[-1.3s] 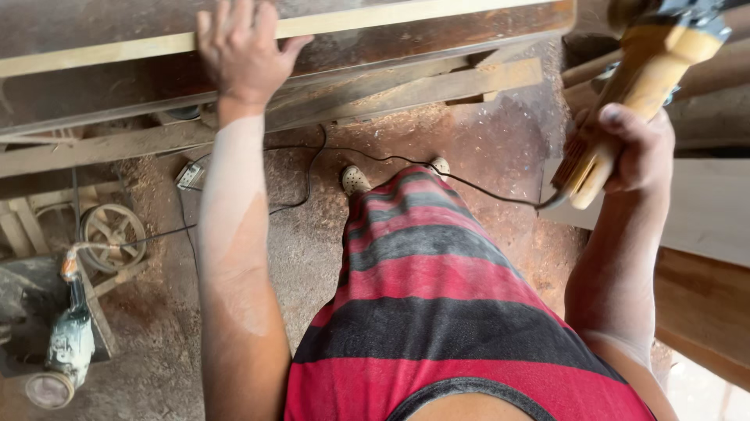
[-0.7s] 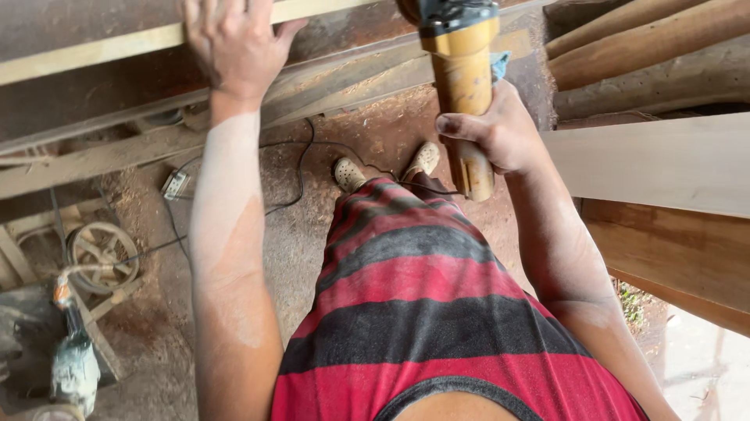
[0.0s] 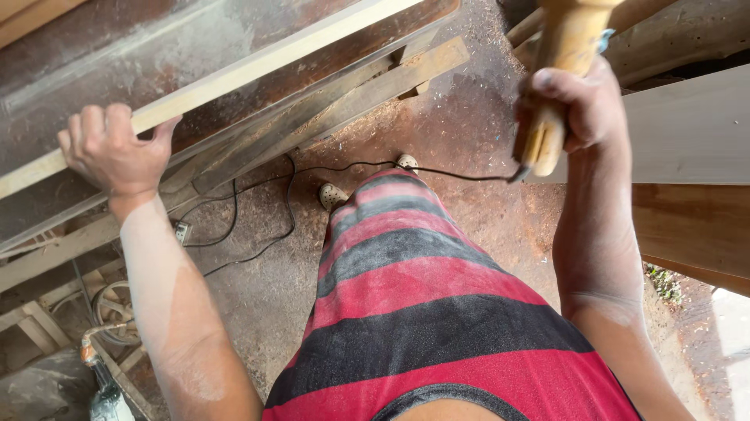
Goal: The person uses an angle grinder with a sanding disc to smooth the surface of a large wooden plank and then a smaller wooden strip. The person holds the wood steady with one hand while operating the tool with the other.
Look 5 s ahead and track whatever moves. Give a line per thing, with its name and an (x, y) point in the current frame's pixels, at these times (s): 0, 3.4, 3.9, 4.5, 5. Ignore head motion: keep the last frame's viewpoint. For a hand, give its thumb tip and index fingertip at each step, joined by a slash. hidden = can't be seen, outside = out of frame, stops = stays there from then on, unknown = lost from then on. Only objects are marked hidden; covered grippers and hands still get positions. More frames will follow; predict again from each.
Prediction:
yellow angle grinder with sanding disc: (570, 41) outside (8, 318) (157, 302) (93, 253)
long pale wooden plank: (205, 91) hidden outside outside outside
right hand: (538, 81)/(535, 59) outside/(13, 291) outside/(24, 323) (133, 346)/(164, 299) (91, 308)/(110, 261)

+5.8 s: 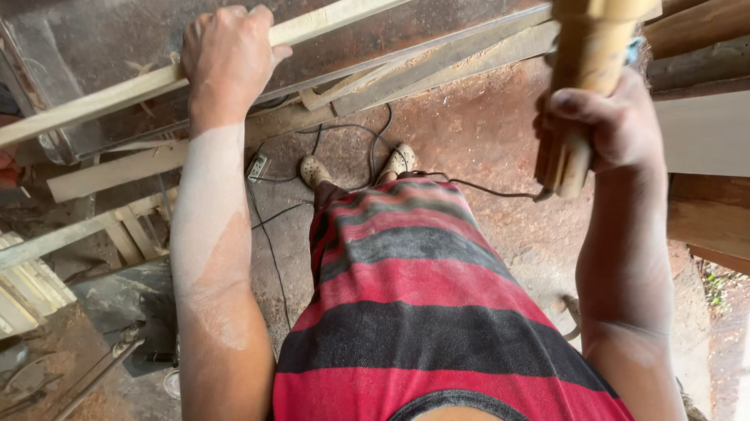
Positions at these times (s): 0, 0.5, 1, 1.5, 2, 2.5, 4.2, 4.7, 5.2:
yellow angle grinder with sanding disc: (592, 47) (406, 86) (513, 65) (529, 56) outside (671, 5) (662, 65) (264, 127) (14, 151)
long pale wooden plank: (264, 42) (263, 44) (232, 54) (289, 41) (331, 15) (353, 6) hidden hidden (188, 57)
left hand: (285, 48)/(263, 29) (272, 36)/(263, 30) (288, 41)/(265, 23) (293, 53)/(268, 43) (281, 48)/(251, 40) (274, 56)/(244, 36) unknown
right hand: (555, 102)/(550, 77) (422, 148)/(424, 117) (484, 119)/(481, 98) (501, 113)/(502, 93) outside (650, 72)/(641, 47) (659, 94)/(643, 61) (273, 197)/(273, 140) (47, 210)/(56, 167)

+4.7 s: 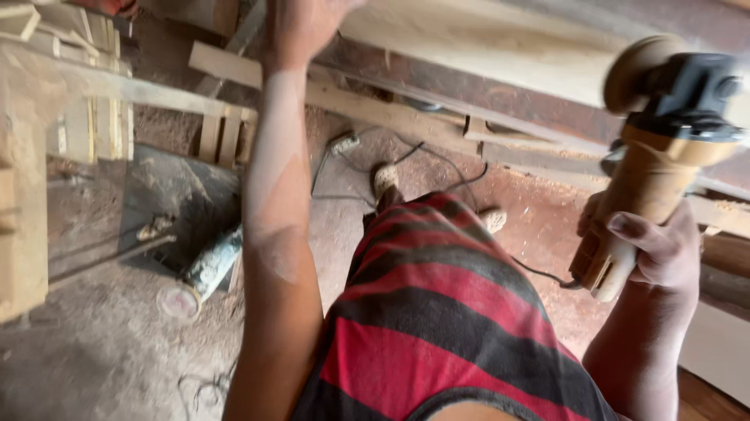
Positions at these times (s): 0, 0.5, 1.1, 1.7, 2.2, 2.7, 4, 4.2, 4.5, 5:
yellow angle grinder with sanding disc: (654, 170) (440, 51) (366, 37) (496, 100) (629, 153) outside (371, 49) (475, 79) (660, 148) (699, 218)
long pale wooden plank: hidden (580, 68) (558, 77) (597, 80) (577, 74) (506, 59) (595, 69) (547, 63) (502, 41) (552, 60)
right hand: (615, 226)/(616, 177) (424, 114)/(426, 79) (357, 98)/(367, 79) (465, 149)/(477, 125) (592, 182)/(596, 156) (730, 205)/(716, 187) (360, 108)/(375, 95) (447, 131)/(459, 118) (619, 165)/(605, 169) (643, 244)/(639, 235)

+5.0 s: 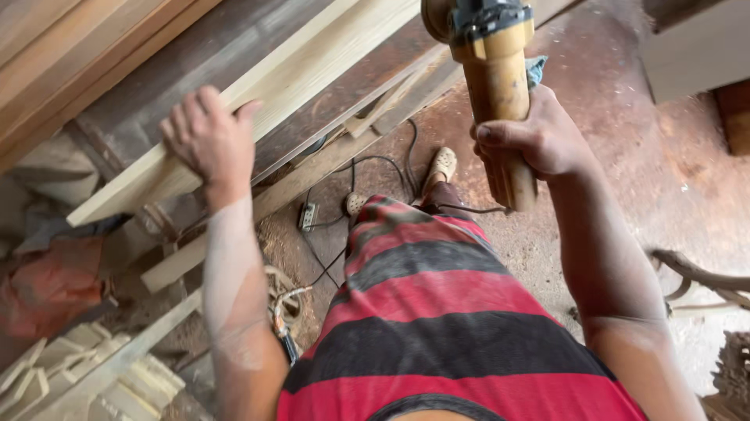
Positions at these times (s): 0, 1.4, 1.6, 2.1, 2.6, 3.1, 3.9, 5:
yellow angle grinder with sanding disc: (496, 72) outside outside outside (386, 7) outside (658, 98) (620, 137)
long pale wooden plank: (311, 64) (334, 68) (329, 68) (368, 16) (310, 59) (349, 35) outside (249, 99)
left hand: (256, 105)/(210, 100) (268, 138)/(233, 154) (261, 134)/(234, 143) (402, 24)/outside (422, 42)/outside (358, 25)/(353, 4) (296, 57)/(288, 23) (130, 189)/(109, 192)
right hand: (482, 133)/(480, 123) outside outside outside outside outside (653, 93)/(636, 92) (637, 116)/(608, 110)

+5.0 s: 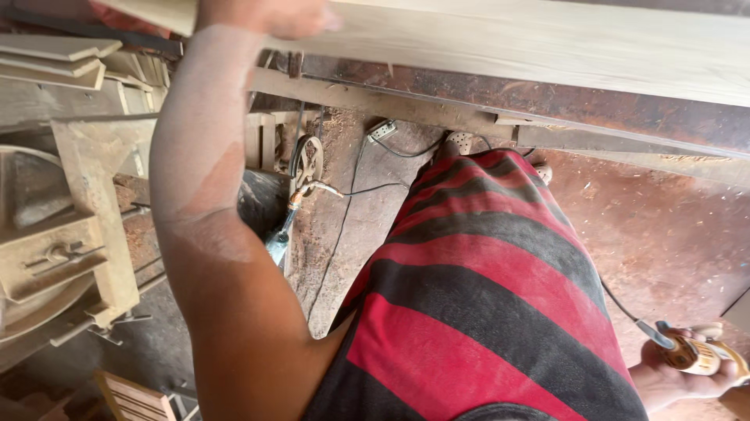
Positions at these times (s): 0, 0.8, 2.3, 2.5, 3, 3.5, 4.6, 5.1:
yellow angle grinder with sanding disc: (707, 357) outside outside outside outside outside outside outside
long pale wooden plank: (492, 41) (554, 35) outside outside outside outside outside outside
left hand: (323, 23)/(300, 5) (415, 22)/outside outside outside outside outside outside outside
right hand: (743, 360)/(725, 330) outside outside outside outside outside outside outside

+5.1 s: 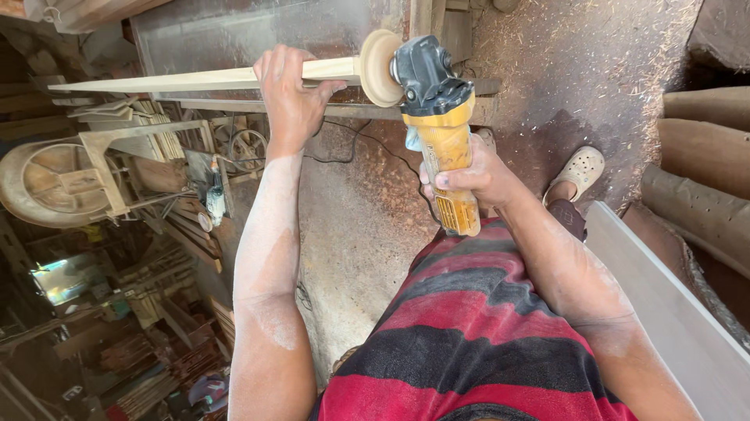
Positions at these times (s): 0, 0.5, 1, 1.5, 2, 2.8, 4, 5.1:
yellow angle grinder with sanding disc: (439, 131) (428, 134) (434, 141) (471, 139) (472, 141) (489, 144) (450, 137) (514, 94)
long pale wooden plank: (234, 80) (242, 76) (285, 80) (298, 82) (305, 80) (300, 85) (276, 79) (280, 98)
left hand: (348, 82)/(312, 61) (344, 80)/(313, 64) (332, 78)/(312, 71) (320, 82)/(305, 76) (312, 94)/(299, 81) (318, 83)/(301, 75) (319, 87)/(309, 76) (433, 171)/(417, 125)
right hand: (441, 183)/(423, 151) (431, 191)/(413, 159) (436, 195)/(416, 163) (464, 170)/(448, 146) (469, 170)/(453, 149) (482, 173)/(464, 155) (452, 182)/(433, 152) (527, 61)/(520, 56)

